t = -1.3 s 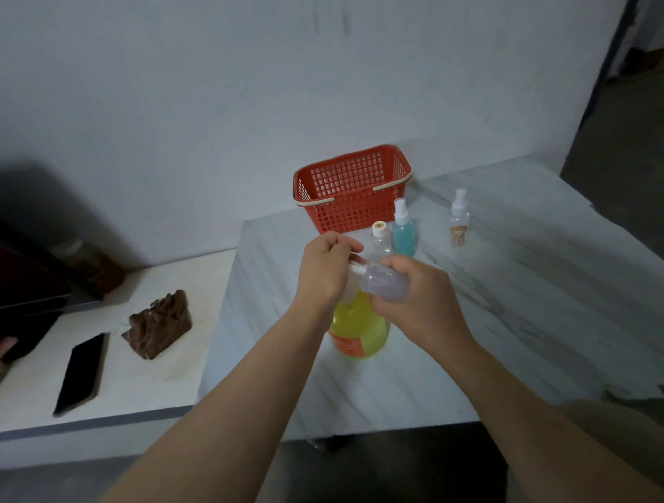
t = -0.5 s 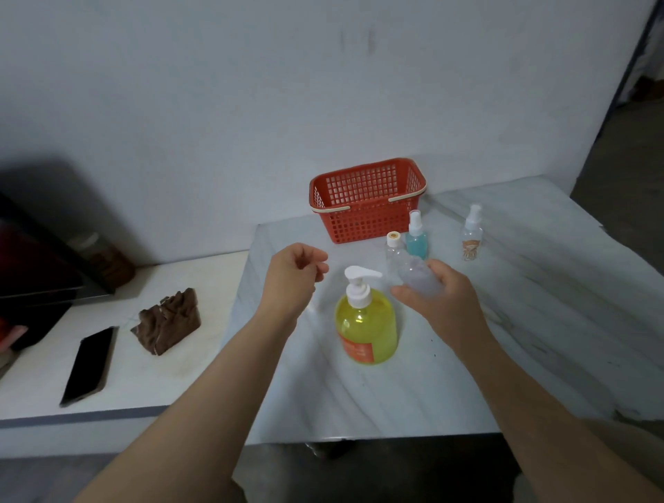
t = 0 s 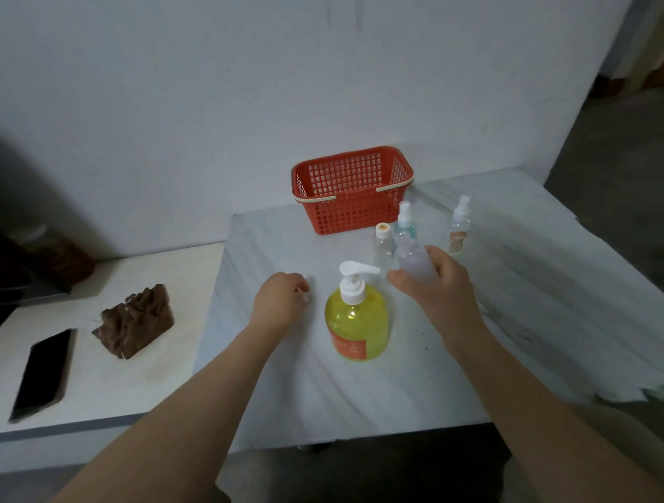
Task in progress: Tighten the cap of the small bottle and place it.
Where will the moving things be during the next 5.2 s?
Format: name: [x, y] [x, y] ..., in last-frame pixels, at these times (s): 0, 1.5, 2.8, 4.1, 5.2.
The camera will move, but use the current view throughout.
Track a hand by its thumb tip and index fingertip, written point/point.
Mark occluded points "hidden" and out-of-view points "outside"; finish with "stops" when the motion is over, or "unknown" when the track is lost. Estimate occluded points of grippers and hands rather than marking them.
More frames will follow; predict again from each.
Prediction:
frosted small plastic bottle: [416, 262] [383, 346] [385, 358] [384, 361] [474, 258]
small white screw cap: [303, 295] [352, 329] [365, 336] [360, 331] [476, 239]
left hand: [302, 297]/[306, 289] [377, 298]/[365, 282] [364, 326]/[380, 319] [377, 330]/[363, 324] [416, 222]/[421, 196]
right hand: [389, 270]/[406, 270] [362, 350]/[367, 323] [363, 367]/[381, 329] [362, 369]/[377, 331] [458, 268]/[472, 245]

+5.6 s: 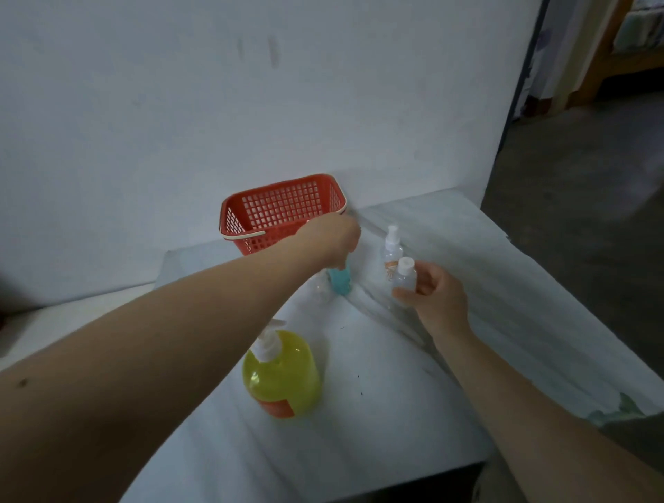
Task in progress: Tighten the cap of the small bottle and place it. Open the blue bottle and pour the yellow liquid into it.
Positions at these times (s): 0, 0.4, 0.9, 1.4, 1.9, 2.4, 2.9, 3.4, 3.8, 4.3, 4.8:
small blue bottle: [340, 278] [359, 270] [349, 325] [293, 363] [292, 362] [298, 373] [298, 381] [300, 385] [326, 381] [327, 368] [324, 371]
white spray nozzle cap: [332, 254] [331, 261] [327, 275] [250, 327] [213, 362] [216, 382] [216, 407] [203, 415] [165, 376] [207, 390] [205, 390]
left hand: [341, 261]/[348, 245] [356, 248]/[359, 235] [339, 293]/[357, 274] [285, 328]/[288, 310] [270, 347]/[268, 316] [271, 361]/[273, 327] [260, 372]/[270, 355] [261, 373]/[264, 354] [211, 349]/[224, 331] [223, 379]/[229, 363] [222, 371]/[222, 360]
right hand: [392, 291]/[407, 267] [400, 282]/[431, 246] [328, 327]/[334, 289] [276, 355]/[272, 324] [270, 363]/[274, 311] [276, 376]/[276, 328] [281, 386]/[280, 343] [284, 388]/[280, 350] [299, 378]/[306, 341] [312, 370]/[314, 342] [307, 373]/[311, 345]

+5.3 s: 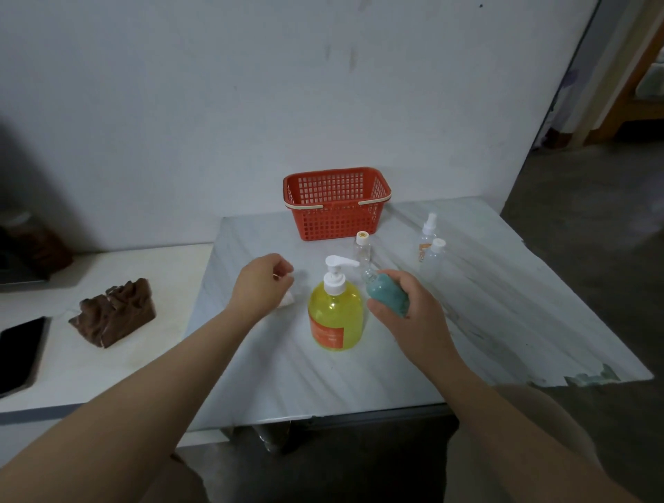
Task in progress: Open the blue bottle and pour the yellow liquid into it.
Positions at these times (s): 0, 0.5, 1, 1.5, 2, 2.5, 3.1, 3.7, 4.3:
small blue bottle: [387, 292] [381, 283] [376, 280] [375, 283] [378, 280] [378, 284] [374, 279] [373, 284] [371, 278]
left hand: [288, 276]/[288, 270] [343, 233]/[350, 247] [335, 256]/[353, 260] [330, 263]/[357, 265] [335, 252]/[360, 253] [333, 264]/[360, 263] [336, 252]/[360, 253] [332, 262]/[359, 263] [333, 257]/[357, 260]
right hand: [367, 300]/[376, 274] [361, 291]/[369, 266] [355, 289]/[360, 256] [357, 295]/[369, 266] [357, 294]/[374, 264] [355, 300]/[372, 270] [353, 296]/[371, 267] [352, 301]/[372, 272] [350, 295]/[371, 268]

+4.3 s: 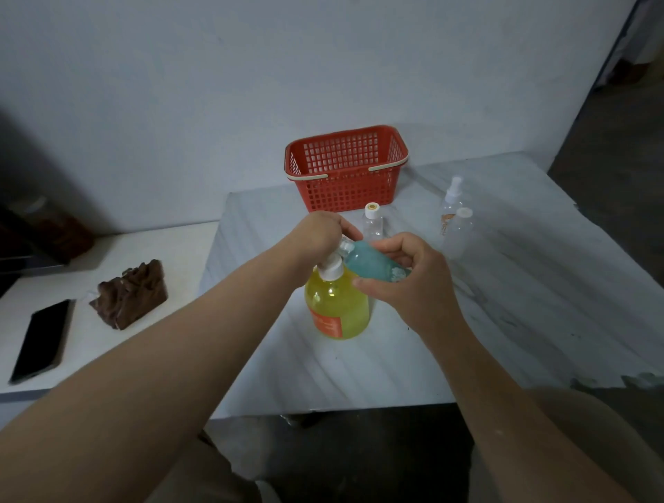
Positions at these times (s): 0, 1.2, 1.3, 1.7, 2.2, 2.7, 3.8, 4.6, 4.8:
left hand: [333, 236]/[361, 239] [333, 229]/[360, 230] [333, 232]/[361, 233] [328, 244]/[358, 242] [334, 231]/[357, 224] [328, 244]/[358, 242] [328, 245]/[358, 243] [330, 238]/[359, 234] [330, 244]/[359, 240]

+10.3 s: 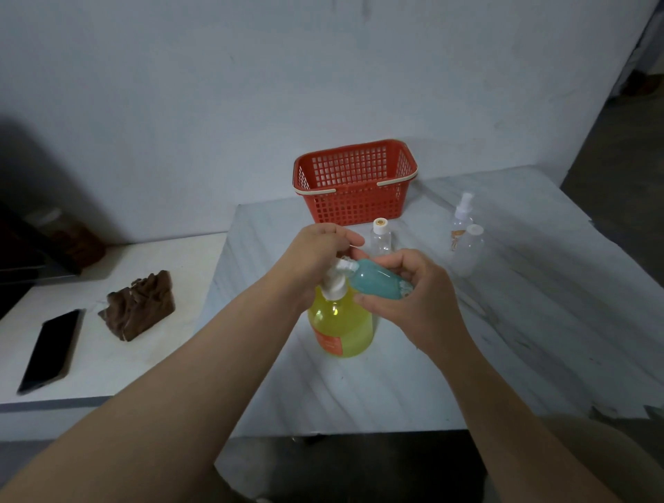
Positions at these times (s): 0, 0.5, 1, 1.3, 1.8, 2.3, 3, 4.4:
left hand: [344, 246]/[363, 242] [329, 257]/[359, 252] [330, 256]/[360, 254] [334, 254]/[360, 249] [332, 266]/[359, 262] [333, 256]/[362, 252] [330, 268]/[359, 263] [332, 266]/[358, 265]

